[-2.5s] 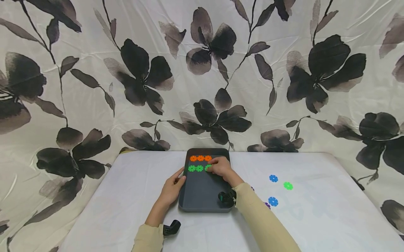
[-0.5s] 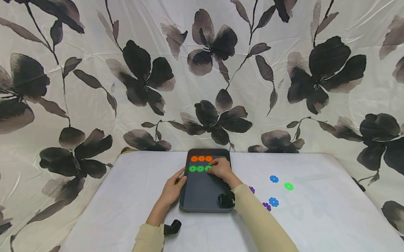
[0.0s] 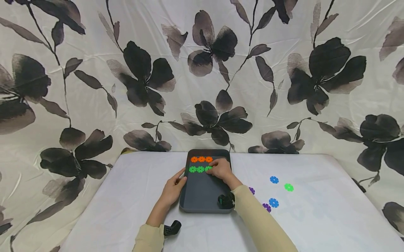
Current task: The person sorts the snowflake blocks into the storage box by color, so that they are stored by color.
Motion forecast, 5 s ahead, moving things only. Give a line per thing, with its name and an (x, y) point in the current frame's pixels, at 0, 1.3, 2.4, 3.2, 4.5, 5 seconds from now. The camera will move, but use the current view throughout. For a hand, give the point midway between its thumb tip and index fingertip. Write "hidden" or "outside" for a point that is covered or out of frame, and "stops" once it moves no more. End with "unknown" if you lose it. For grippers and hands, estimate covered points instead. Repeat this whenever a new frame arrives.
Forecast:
green snowflake block: (289, 188) (289, 188) hidden (290, 188) (288, 186) (275, 175)
right hand: (202, 167) (201, 166) (252, 162) (281, 179) (278, 185) (264, 174)

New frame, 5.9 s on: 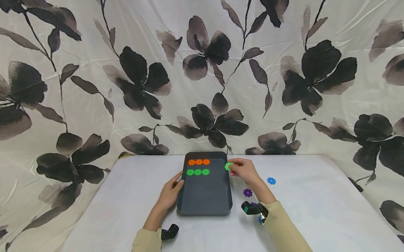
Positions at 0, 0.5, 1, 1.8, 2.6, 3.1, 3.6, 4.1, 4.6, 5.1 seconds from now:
green snowflake block: (229, 167) (217, 165) (214, 165) (211, 167) (210, 166) (212, 167) (212, 169) stops
right hand: (222, 163) (213, 162) (208, 161) (204, 163) (205, 162) (207, 164) (208, 166) (209, 168) stops

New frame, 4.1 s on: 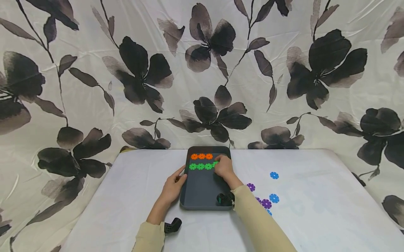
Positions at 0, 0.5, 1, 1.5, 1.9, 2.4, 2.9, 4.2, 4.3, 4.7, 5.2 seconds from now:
right hand: (211, 162) (211, 163) (212, 164) (212, 165) (211, 165) (210, 164) (207, 162) (248, 151) (252, 152) (260, 164) (250, 180)

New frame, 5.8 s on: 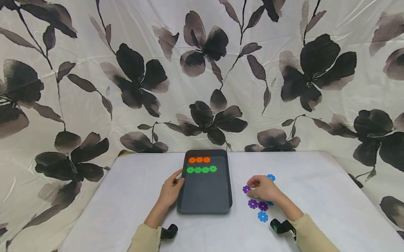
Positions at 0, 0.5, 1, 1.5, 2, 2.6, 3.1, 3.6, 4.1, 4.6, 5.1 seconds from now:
purple snowflake block: (247, 189) (246, 189) (245, 188) (242, 181) (230, 170) (211, 169) (200, 169) (195, 173) (195, 177) stops
right hand: (241, 188) (239, 188) (238, 188) (235, 179) (223, 169) (205, 167) (195, 167) (190, 170) (190, 172) (189, 172) (188, 175)

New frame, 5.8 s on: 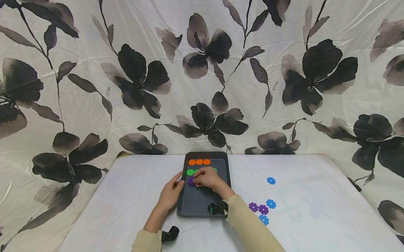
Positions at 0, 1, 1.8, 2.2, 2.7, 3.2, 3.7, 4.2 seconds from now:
right hand: (187, 179) (187, 181) (185, 180) (185, 180) (185, 180) (186, 178) (201, 173) (228, 169)

